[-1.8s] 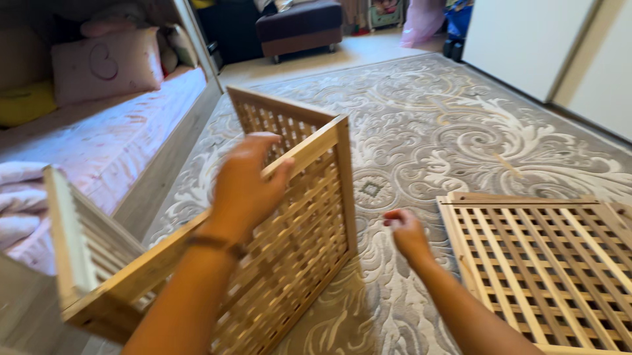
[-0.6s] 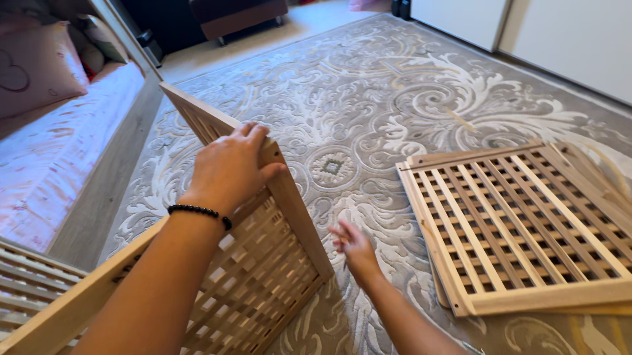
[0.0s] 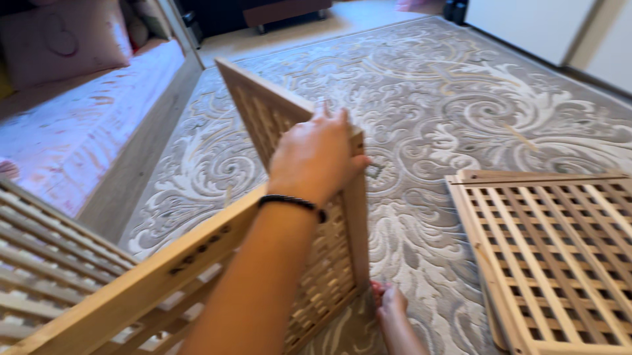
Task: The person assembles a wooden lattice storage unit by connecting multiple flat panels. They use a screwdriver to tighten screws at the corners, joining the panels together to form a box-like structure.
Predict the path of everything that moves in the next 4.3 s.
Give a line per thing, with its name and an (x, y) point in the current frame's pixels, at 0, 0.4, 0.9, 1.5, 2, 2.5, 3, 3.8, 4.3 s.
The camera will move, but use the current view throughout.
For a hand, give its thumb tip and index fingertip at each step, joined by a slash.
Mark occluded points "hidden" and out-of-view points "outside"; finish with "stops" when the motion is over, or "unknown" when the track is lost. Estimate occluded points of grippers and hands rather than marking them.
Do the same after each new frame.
three-panel wooden lattice assembly: (237, 296) (235, 300) (228, 305) (210, 305) (188, 319) (188, 319) (197, 302) (185, 311) (145, 276)
small metal Allen key: hidden hidden hidden (380, 307) (377, 285) (383, 337) outside (389, 320) (371, 293)
left hand: (370, 165)/(338, 120) (372, 159)/(343, 116) (371, 157)/(342, 112) (365, 136)/(336, 96) (361, 294)/(362, 275) outside (222, 268)/(167, 242) (132, 290)/(68, 245) (93, 145)/(6, 89)
right hand: (384, 277)/(373, 274) (379, 275)/(373, 281) (382, 300)/(384, 288) (383, 308)/(397, 294) (372, 287)/(369, 279) (391, 345)/(387, 344) (428, 351)/outside (390, 321)/(388, 324) (376, 292)/(374, 298)

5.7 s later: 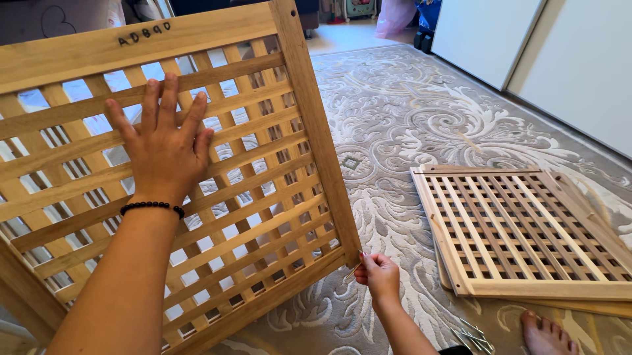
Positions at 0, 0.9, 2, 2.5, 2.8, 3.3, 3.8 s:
small metal Allen key: (354, 270) (350, 254) (373, 253) (366, 256) (361, 257) (354, 259) (363, 244)
long silver screw: (357, 253) hidden (359, 249) (357, 250) (356, 250) (353, 251) (357, 240)
left hand: (210, 131)/(202, 105) (213, 132)/(204, 107) (204, 129)/(198, 108) (203, 129)/(198, 108) (204, 131)/(197, 108) (195, 124)/(191, 100) (199, 121)/(193, 94)
right hand: (365, 254)/(362, 263) (363, 247)/(359, 250) (373, 256)/(377, 265) (359, 244)/(355, 231) (345, 268)/(344, 266) (345, 268)/(363, 251) (376, 249)/(362, 239)

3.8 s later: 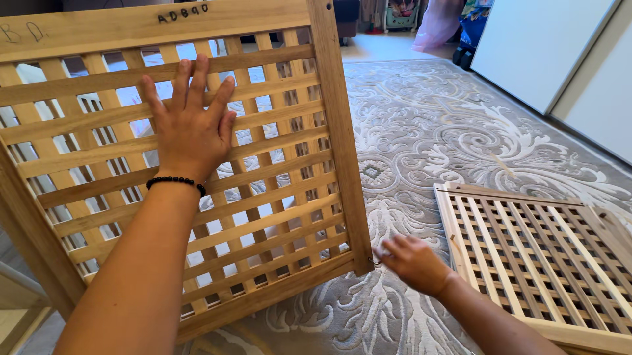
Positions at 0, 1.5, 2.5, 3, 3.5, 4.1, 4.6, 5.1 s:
small metal Allen key: (376, 255) (375, 253) (383, 265) (382, 265) (384, 262) (373, 267) (389, 252) (384, 252)
left hand: (232, 111)/(230, 85) (270, 131)/(253, 93) stops
right hand: (390, 262)/(377, 250) (377, 245)/(375, 238) (382, 279)/(383, 277) (381, 281)/(381, 281) (394, 277)/(382, 259) (385, 283)/(372, 279) (387, 261)/(397, 243) (389, 266)/(386, 242)

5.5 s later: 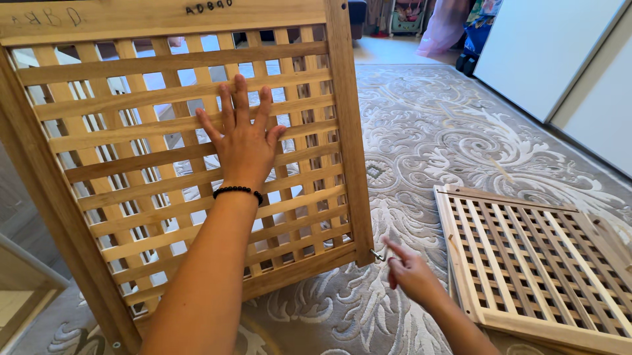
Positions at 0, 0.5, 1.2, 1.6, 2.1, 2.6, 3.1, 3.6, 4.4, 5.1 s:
three-panel wooden lattice assembly: (212, 163) (213, 165) (213, 165) (215, 162) (214, 162) (216, 169) (228, 164) (232, 159) (232, 147) (225, 146)
small metal Allen key: (384, 254) (391, 259) (373, 256) (404, 260) (401, 271) hidden hidden hidden (144, 347) (112, 339)
long silver screw: (375, 254) (377, 254) (367, 254) (378, 255) (392, 264) hidden hidden hidden hidden hidden
left hand: (283, 127)/(269, 89) (284, 129)/(269, 90) (285, 129)/(270, 91) (286, 128)/(271, 89) (286, 129)/(273, 90) (287, 130)/(273, 93) (277, 139)/(268, 92) (88, 173)/(70, 167) (103, 163)/(70, 160) (96, 162)/(64, 158)
right hand: (390, 263)/(385, 246) (390, 256)/(382, 266) (389, 263)/(377, 257) (396, 260)/(396, 275) (401, 274)/(409, 275) (431, 301)/(438, 307) (294, 235)/(300, 229) (294, 230)/(299, 228) (152, 344)/(160, 343) (118, 338)/(124, 334)

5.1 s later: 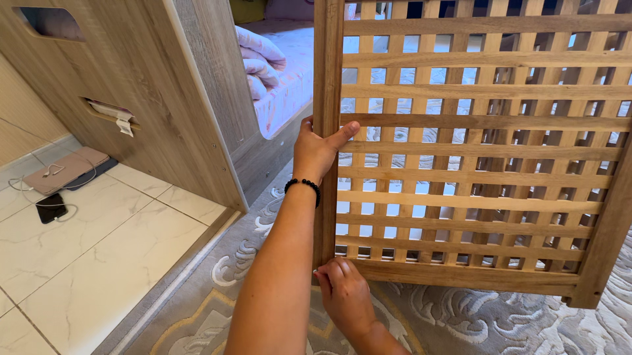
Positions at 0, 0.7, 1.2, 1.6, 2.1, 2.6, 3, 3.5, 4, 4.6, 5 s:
three-panel wooden lattice assembly: (472, 136) (482, 138) (486, 144) (482, 142) (491, 133) (477, 141) (475, 144) (481, 142) (482, 142) (484, 139) (486, 138)
small metal Allen key: (316, 272) hidden hidden hidden hidden hidden (330, 266) (330, 258) (325, 268) (318, 279) (323, 270)
left hand: (359, 125)/(321, 117) (361, 125)/(325, 117) (364, 126)/(331, 119) (362, 124)/(332, 117) (368, 120)/(336, 114) (364, 120)/(333, 114) (360, 120)/(331, 114) (363, 118)/(329, 111) (365, 120)/(331, 111) (365, 117)/(334, 109) (366, 117)/(336, 111)
right hand: (319, 273)/(325, 272) (319, 281)/(324, 282) (325, 294)/(322, 276) (329, 298)/(326, 284) (340, 294)/(324, 274) (340, 283)/(326, 281) (336, 265)/(341, 246) (319, 266)/(335, 261) (297, 301)/(280, 282) (317, 295)/(327, 274) (331, 278)/(329, 273)

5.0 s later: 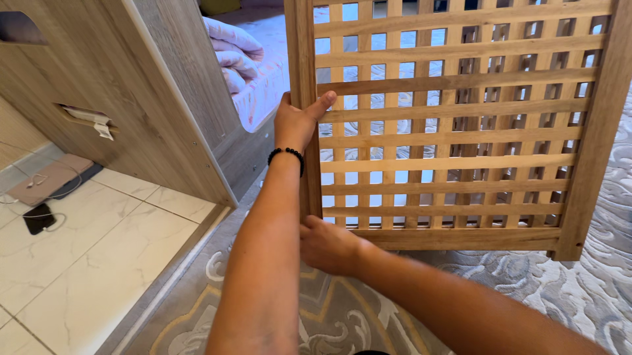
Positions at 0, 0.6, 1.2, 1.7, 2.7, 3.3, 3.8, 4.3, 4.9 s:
small metal Allen key: (307, 250) (313, 236) (304, 261) (302, 263) hidden (304, 267) (309, 264) (316, 246) (301, 265)
right hand: (316, 257)/(314, 252) (306, 242)/(319, 232) (317, 319)/(310, 300) (309, 297)/(311, 299) (307, 260)/(306, 245) (330, 283)/(334, 275) (322, 296)/(319, 295) (331, 262)/(330, 244) (308, 300)/(306, 292)

